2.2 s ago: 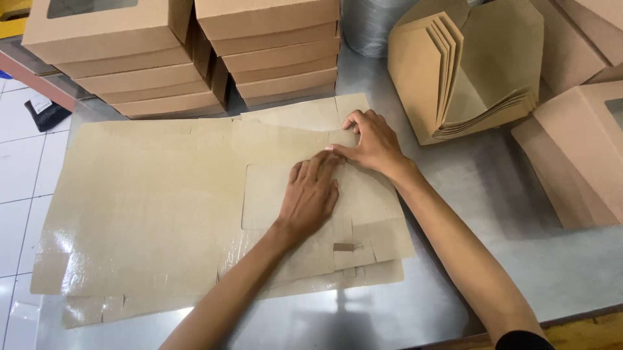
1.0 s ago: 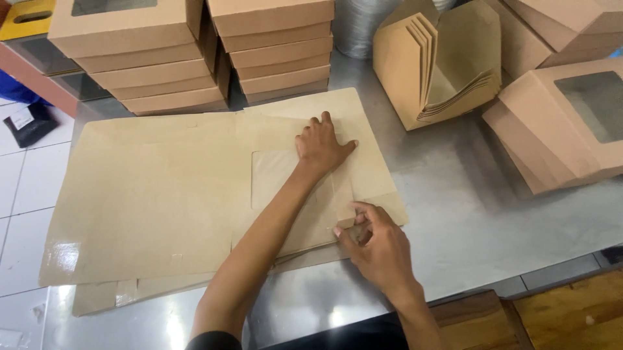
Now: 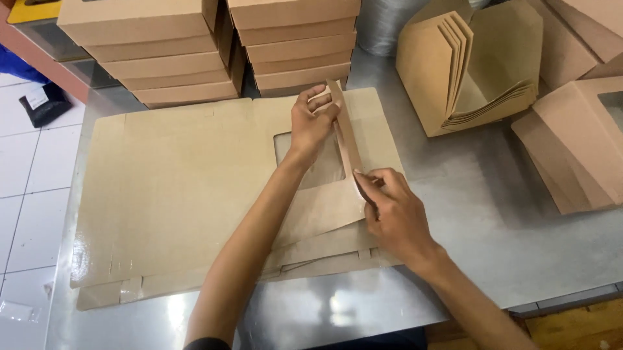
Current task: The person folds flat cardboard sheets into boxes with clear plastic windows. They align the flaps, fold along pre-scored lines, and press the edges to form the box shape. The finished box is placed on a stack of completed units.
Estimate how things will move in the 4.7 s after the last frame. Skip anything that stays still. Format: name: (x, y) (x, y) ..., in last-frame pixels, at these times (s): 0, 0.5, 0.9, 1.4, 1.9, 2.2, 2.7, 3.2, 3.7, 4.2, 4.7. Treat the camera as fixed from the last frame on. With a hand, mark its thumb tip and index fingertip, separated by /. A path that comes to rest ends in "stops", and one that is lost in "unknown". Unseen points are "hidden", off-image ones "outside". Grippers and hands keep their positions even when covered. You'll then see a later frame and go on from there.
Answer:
flat cardboard box blank with clear window: (232, 185) (231, 178) (233, 177) (234, 171) (233, 173) (233, 175) (233, 173) (232, 175) stops
left hand: (340, 109)/(324, 89) (340, 152)/(346, 138) (351, 170)/(349, 140) (352, 180)/(350, 139) (356, 183)/(349, 140) (355, 183)/(349, 140) (354, 182)/(348, 141) (354, 184)/(348, 141) (354, 183)/(348, 141) (355, 182)/(349, 140) (338, 150)/(336, 114)
right hand: (371, 202)/(357, 176) (369, 209)/(355, 195) (355, 201)/(353, 185) (353, 194)/(345, 164) (347, 197)/(343, 154) (340, 196)/(343, 153) (358, 192)/(348, 154) (346, 198)/(344, 152) (346, 197)/(345, 154) (352, 196)/(348, 156) (343, 197)/(344, 157)

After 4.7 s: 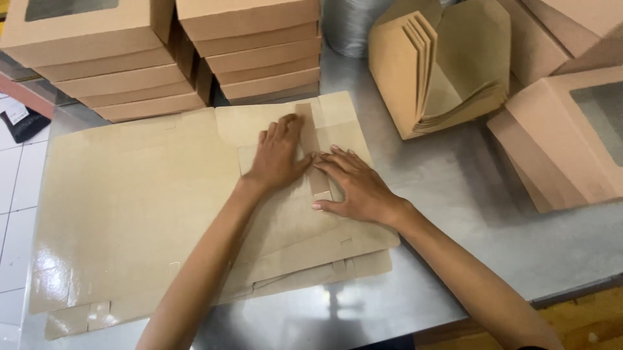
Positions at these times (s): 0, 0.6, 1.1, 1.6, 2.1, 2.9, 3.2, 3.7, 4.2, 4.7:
left hand: (310, 159)/(305, 122) (314, 152)/(305, 98) (314, 153)/(309, 133) (310, 153)/(306, 133) (314, 152)/(308, 135) (313, 153)/(310, 135) (314, 155)/(309, 136) (314, 154)/(309, 137) (314, 155)/(308, 137) (319, 167)/(292, 135)
right hand: (314, 209)/(314, 167) (314, 209)/(314, 168) (321, 202)/(319, 170) (305, 118)/(319, 120) (311, 124)/(322, 121) (302, 126)/(320, 118) (298, 124)/(320, 118) (312, 125)/(320, 120) (307, 124)/(320, 119) (315, 100)/(329, 123)

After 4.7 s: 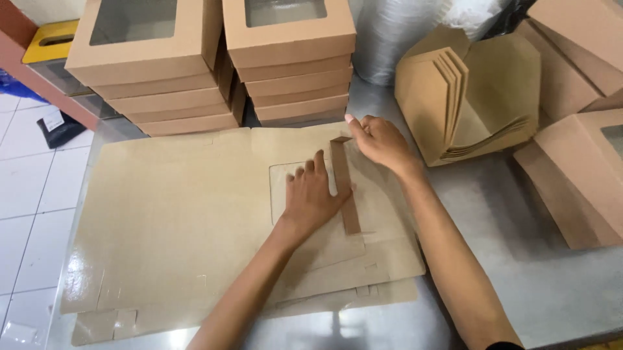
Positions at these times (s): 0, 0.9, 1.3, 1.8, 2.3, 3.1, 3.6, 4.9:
flat cardboard box blank with clear window: (230, 212) (235, 214) (237, 215) (238, 214) (240, 214) (247, 211) (253, 207) (233, 208)
left hand: (349, 188)/(323, 154) (372, 253)/(371, 235) (374, 255)/(384, 215) (381, 255)/(378, 231) (379, 256)/(379, 239) (360, 259)/(366, 232) (358, 258)/(368, 236) (298, 274)/(303, 249)
right hand: (349, 123)/(360, 145) (358, 137)/(358, 132) (366, 139)/(360, 127) (371, 136)/(360, 130) (376, 158)/(360, 154) (390, 262)/(375, 224) (391, 241)/(385, 232) (352, 263)/(347, 239)

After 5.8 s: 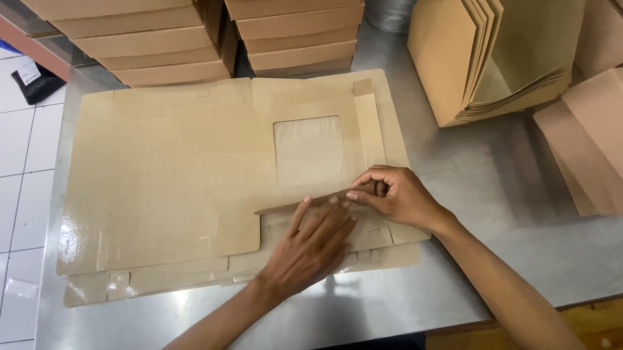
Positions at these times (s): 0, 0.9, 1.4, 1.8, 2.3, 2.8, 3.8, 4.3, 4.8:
left hand: (347, 241)/(353, 220) (373, 263)/(360, 189) (370, 261)/(344, 175) (355, 257)/(323, 194) (353, 256)/(324, 192) (342, 251)/(318, 193) (341, 240)/(318, 191) (342, 237)/(316, 194) (329, 249)/(292, 202)
right hand: (347, 195)/(351, 196) (381, 190)/(369, 184) (342, 220)/(347, 174) (340, 219)/(347, 172) (333, 228)/(337, 179) (325, 234)/(328, 183) (326, 232)/(323, 189) (343, 221)/(350, 175) (338, 225)/(345, 181)

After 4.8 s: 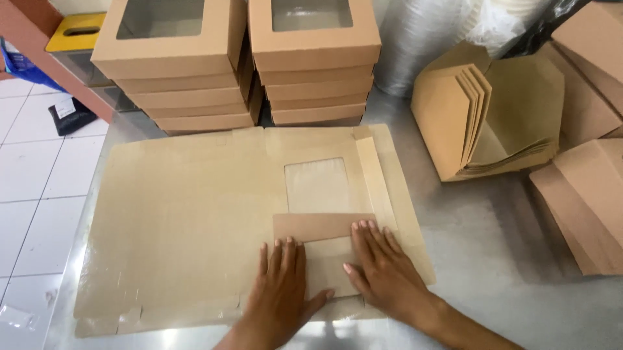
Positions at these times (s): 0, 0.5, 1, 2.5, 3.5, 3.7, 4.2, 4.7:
left hand: (335, 295)/(302, 246) (327, 306)/(307, 242) (324, 304)/(308, 248) (354, 308)/(320, 239) (375, 315)/(359, 236) (377, 316)/(359, 235) (358, 305)/(327, 244) (345, 292)/(306, 239)
right hand: (346, 270)/(353, 228) (312, 278)/(303, 245) (314, 278)/(309, 245) (361, 253)/(371, 216) (363, 266)/(351, 229) (362, 262)/(349, 228) (355, 252)/(346, 224) (353, 247)/(345, 223)

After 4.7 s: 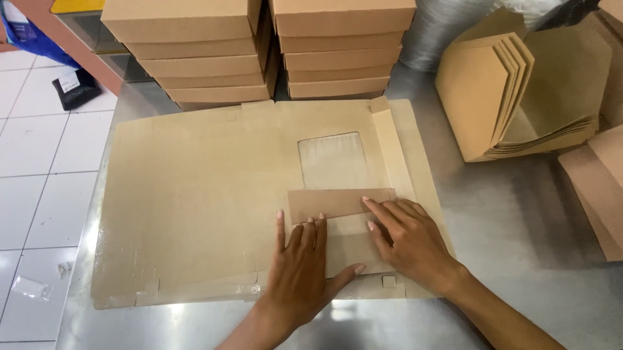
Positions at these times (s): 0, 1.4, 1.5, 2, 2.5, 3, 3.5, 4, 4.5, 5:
flat cardboard box blank with clear window: (253, 189) (252, 193) (251, 196) (260, 200) (267, 208) (256, 201) (259, 194) (260, 198) (263, 197) (258, 193)
left hand: (363, 267)/(323, 214) (334, 230)/(321, 224) (324, 219)/(316, 220) (319, 228)/(322, 204) (340, 256)/(333, 238) (328, 163)/(333, 118) (326, 165)/(331, 121) (326, 168)/(334, 143) (349, 179)/(343, 152) (350, 187)/(342, 156)
right hand: (372, 223)/(365, 198) (380, 230)/(374, 201) (383, 227)/(374, 199) (395, 215)/(385, 201) (390, 172)/(384, 171) (387, 131)/(379, 121) (394, 126)/(384, 117) (380, 127)/(377, 122) (376, 139)/(370, 130) (347, 162)/(331, 133)

